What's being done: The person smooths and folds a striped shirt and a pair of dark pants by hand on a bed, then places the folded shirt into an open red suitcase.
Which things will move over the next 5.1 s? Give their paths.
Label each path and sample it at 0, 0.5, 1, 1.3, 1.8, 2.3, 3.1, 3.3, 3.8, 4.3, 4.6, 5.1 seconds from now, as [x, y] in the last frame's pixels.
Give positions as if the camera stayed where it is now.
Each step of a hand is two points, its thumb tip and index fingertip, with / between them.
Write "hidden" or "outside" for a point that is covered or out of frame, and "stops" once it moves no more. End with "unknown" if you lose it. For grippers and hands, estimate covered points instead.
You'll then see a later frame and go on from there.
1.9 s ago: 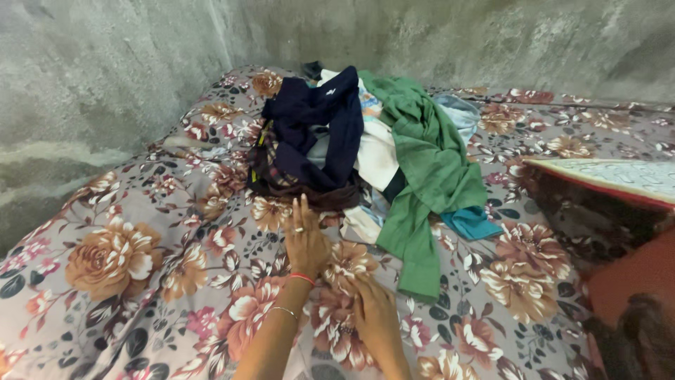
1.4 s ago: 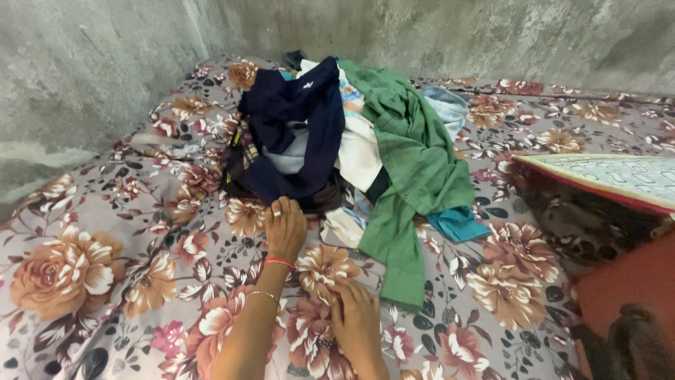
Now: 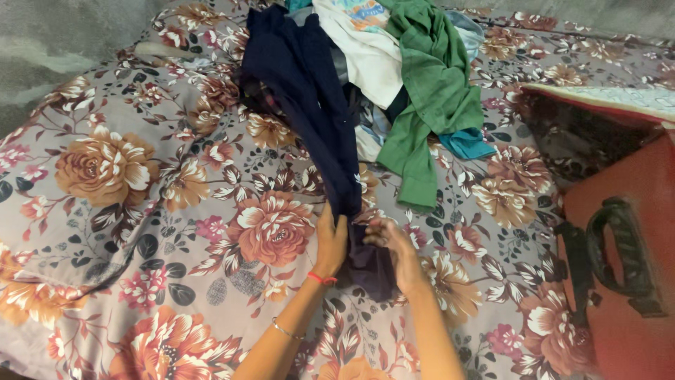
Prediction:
navy blue track pants: [322, 132] [336, 162] [341, 183] [342, 184] [352, 180] [378, 209] [401, 232] [406, 238] [472, 205] [448, 222] [435, 225] [424, 224]
left hand: [344, 218]/[338, 196] [370, 233]/[373, 226] [337, 200]/[297, 172] [320, 205]/[315, 191] [368, 230]/[349, 197] [396, 272]/[406, 246] [351, 226]/[346, 221] [359, 206]/[361, 213] [406, 233]/[385, 227] [275, 194]/[267, 192] [258, 192]/[228, 180] [304, 200]/[294, 195]
right hand: [391, 226]/[374, 227] [424, 234]/[420, 224] [402, 256]/[400, 244] [394, 262]/[386, 257] [394, 267]/[376, 261] [424, 237]/[411, 240] [471, 254]/[461, 250] [464, 268]/[459, 257] [508, 237]/[495, 228] [502, 252]/[498, 243] [496, 252]/[496, 242] [488, 254]/[492, 244]

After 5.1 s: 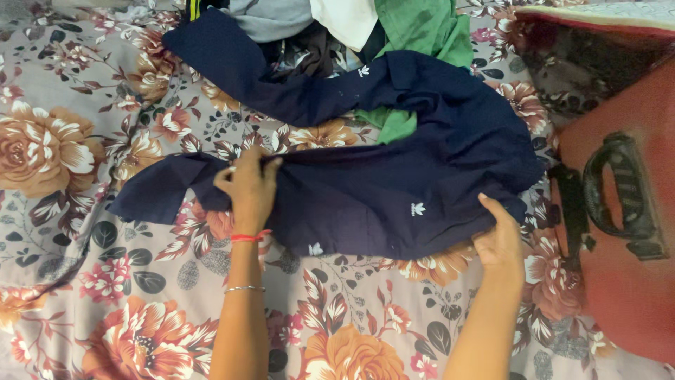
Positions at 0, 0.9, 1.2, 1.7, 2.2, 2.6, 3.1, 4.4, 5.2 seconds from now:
navy blue track pants: [411, 174] [386, 146] [388, 152] [391, 173] [387, 184] [387, 182] [387, 184] [396, 190] [367, 188]
left hand: [277, 161]/[266, 156] [379, 228]/[399, 207] [395, 224]/[400, 212] [356, 259]/[347, 257] [457, 320]/[457, 249] [453, 298]/[456, 252] [453, 301]/[466, 260] [276, 179]/[273, 158] [82, 165]/[84, 171]
right hand: [481, 198]/[485, 187] [530, 211]/[547, 207] [492, 207]/[500, 207] [480, 249]/[488, 243] [509, 202]/[505, 209] [486, 176]/[488, 177] [520, 180]/[550, 165] [348, 217]/[354, 194] [277, 246]/[281, 216]

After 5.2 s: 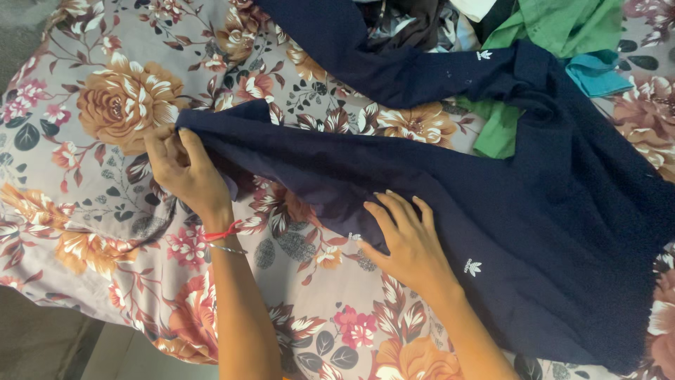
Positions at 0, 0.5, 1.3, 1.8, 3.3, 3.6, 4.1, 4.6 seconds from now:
navy blue track pants: [485, 195] [486, 198] [458, 201] [426, 197] [439, 191] [449, 199] [477, 182] [460, 190]
left hand: [184, 128]/[185, 134] [248, 143]/[212, 123] [205, 142]/[198, 132] [179, 150]/[181, 149] [262, 121]/[257, 109] [268, 131]/[261, 123] [375, 184]/[369, 148] [453, 325]/[496, 262]
right hand: [363, 239]/[372, 209] [389, 213]/[401, 196] [336, 239]/[338, 210] [301, 167]/[298, 144] [349, 238]/[353, 216] [322, 277]/[329, 274] [435, 214]/[434, 199] [600, 257]/[654, 265]

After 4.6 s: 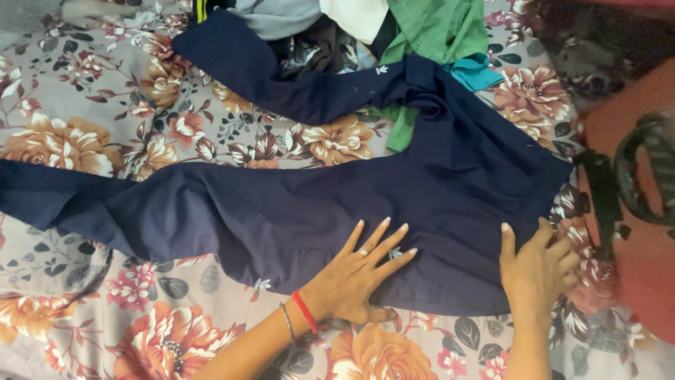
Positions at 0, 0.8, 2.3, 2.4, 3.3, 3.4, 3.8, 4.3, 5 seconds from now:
navy blue track pants: [380, 195] [434, 219] [383, 217] [373, 222] [340, 240] [339, 241] [385, 228] [385, 228] [389, 221]
left hand: [388, 318]/[411, 251] [411, 243]/[410, 197] [170, 231]/[143, 215] [136, 252]/[95, 242] [53, 277]/[25, 275] [55, 273]/[9, 279] [323, 230]/[297, 196] [356, 219]/[329, 183] [398, 194]/[380, 163]
right hand: [505, 229]/[547, 226] [514, 200]/[540, 188] [483, 193]/[500, 178] [443, 203]/[454, 183] [285, 349]/[266, 323] [284, 346]/[269, 321] [343, 250]/[342, 213] [403, 223]/[413, 195] [400, 168]/[406, 156]

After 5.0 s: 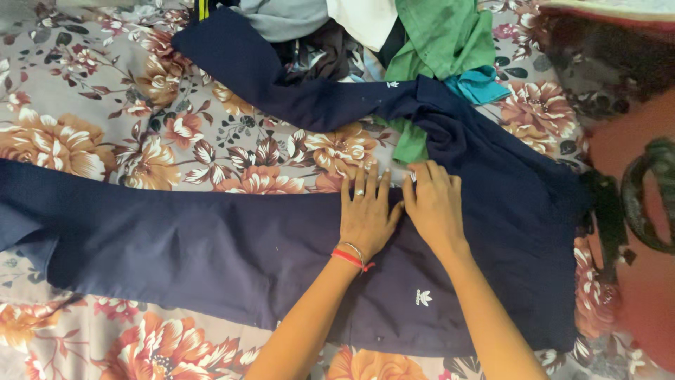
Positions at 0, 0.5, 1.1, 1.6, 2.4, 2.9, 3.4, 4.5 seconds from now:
navy blue track pants: [406, 237] [396, 217] [374, 210] [381, 208] [381, 199] [363, 199] [372, 200] [420, 189]
left hand: [402, 204]/[385, 171] [399, 195]/[381, 169] [320, 154]/[322, 142] [353, 167]/[356, 167] [363, 154]/[372, 157] [338, 153]/[360, 147] [326, 153]/[318, 141] [415, 105]/[421, 79]
right hand: [405, 178]/[413, 166] [441, 136]/[441, 133] [446, 156]/[436, 163] [397, 129]/[406, 110] [385, 112]/[394, 90] [394, 62]/[400, 70] [390, 66]/[398, 56] [549, 174]/[561, 170]

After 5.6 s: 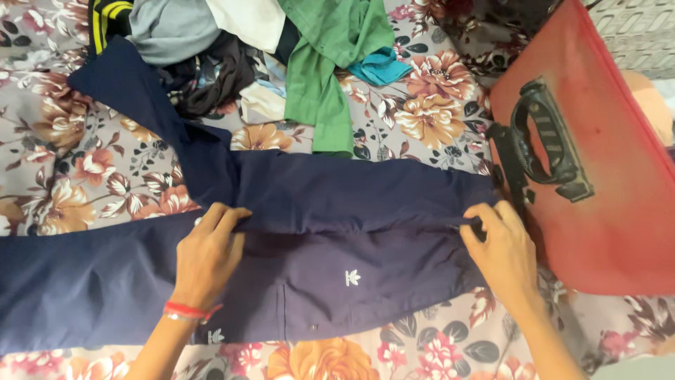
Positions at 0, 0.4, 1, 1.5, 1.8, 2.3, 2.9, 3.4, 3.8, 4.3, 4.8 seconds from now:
navy blue track pants: [295, 222] [273, 261] [271, 273] [268, 260] [294, 240] [291, 121] [281, 220] [271, 230] [271, 230] [255, 249] [258, 243]
left hand: [238, 234]/[246, 213] [199, 314]/[205, 297] [230, 363]/[223, 344] [200, 324]/[217, 298] [140, 267]/[153, 238] [128, 145]/[129, 141] [244, 314]/[253, 293] [392, 296]/[402, 248] [392, 317]/[400, 269] [173, 208]/[150, 194] [7, 289]/outside
right hand: [465, 228]/[472, 215] [472, 299]/[479, 284] [487, 315]/[486, 299] [531, 274]/[523, 250] [635, 222]/[613, 203] [530, 134]/[531, 115] [501, 249]/[499, 222] [427, 205]/[439, 171] [437, 200]/[447, 172] [268, 255]/[265, 221] [100, 261]/[96, 239]

